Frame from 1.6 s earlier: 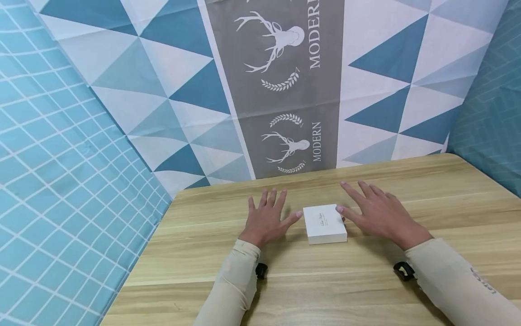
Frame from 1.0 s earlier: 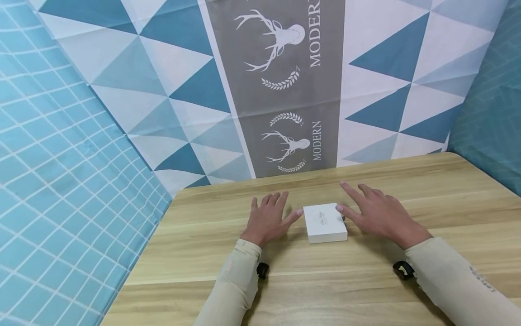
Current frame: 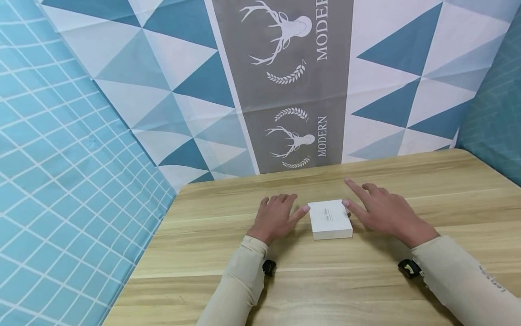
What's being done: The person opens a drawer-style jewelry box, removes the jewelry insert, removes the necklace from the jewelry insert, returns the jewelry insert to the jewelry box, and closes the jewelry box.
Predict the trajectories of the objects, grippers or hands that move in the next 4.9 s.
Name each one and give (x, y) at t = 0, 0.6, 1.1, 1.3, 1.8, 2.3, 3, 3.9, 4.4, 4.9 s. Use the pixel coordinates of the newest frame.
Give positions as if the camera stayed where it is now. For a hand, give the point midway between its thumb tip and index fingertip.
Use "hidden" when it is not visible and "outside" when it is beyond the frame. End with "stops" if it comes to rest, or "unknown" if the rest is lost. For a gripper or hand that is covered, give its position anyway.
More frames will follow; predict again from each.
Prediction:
left hand: (298, 202) (302, 205) (302, 206) (303, 207) (303, 209) (308, 213) (310, 221) (312, 225) stops
right hand: (344, 193) (344, 193) (346, 199) (346, 200) (345, 204) (345, 204) (345, 206) (348, 207) (348, 211) (350, 219)

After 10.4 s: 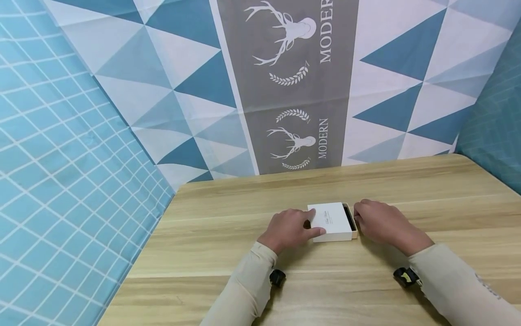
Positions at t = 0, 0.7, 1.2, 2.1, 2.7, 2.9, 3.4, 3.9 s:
right hand: (354, 219) (357, 220) (358, 220) (362, 220) (363, 220) (366, 220) stops

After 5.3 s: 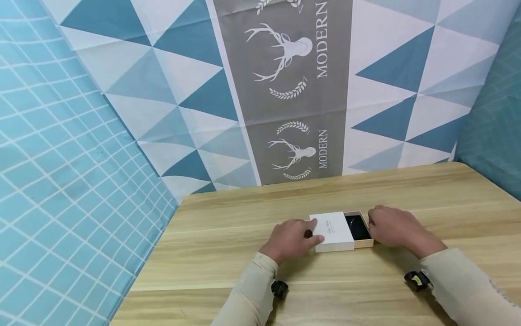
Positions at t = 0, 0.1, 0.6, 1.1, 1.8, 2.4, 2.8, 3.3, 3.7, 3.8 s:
right hand: (371, 229) (371, 230) (373, 230) (374, 231) (377, 233) (380, 229) (383, 229) stops

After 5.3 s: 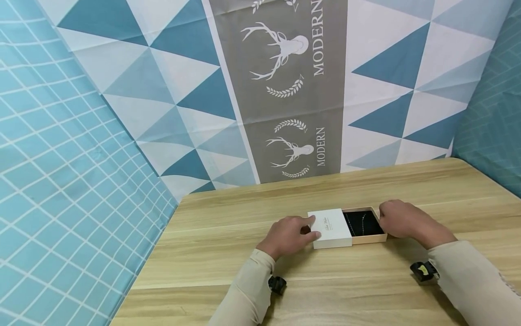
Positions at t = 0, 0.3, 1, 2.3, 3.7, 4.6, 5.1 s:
right hand: (384, 223) (384, 223) (387, 222) (382, 218) (375, 215) (373, 222) (373, 225)

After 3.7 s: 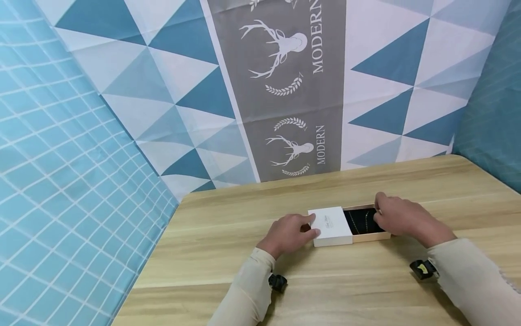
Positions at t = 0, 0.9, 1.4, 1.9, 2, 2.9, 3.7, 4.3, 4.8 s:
right hand: (375, 213) (373, 220) (373, 223) stops

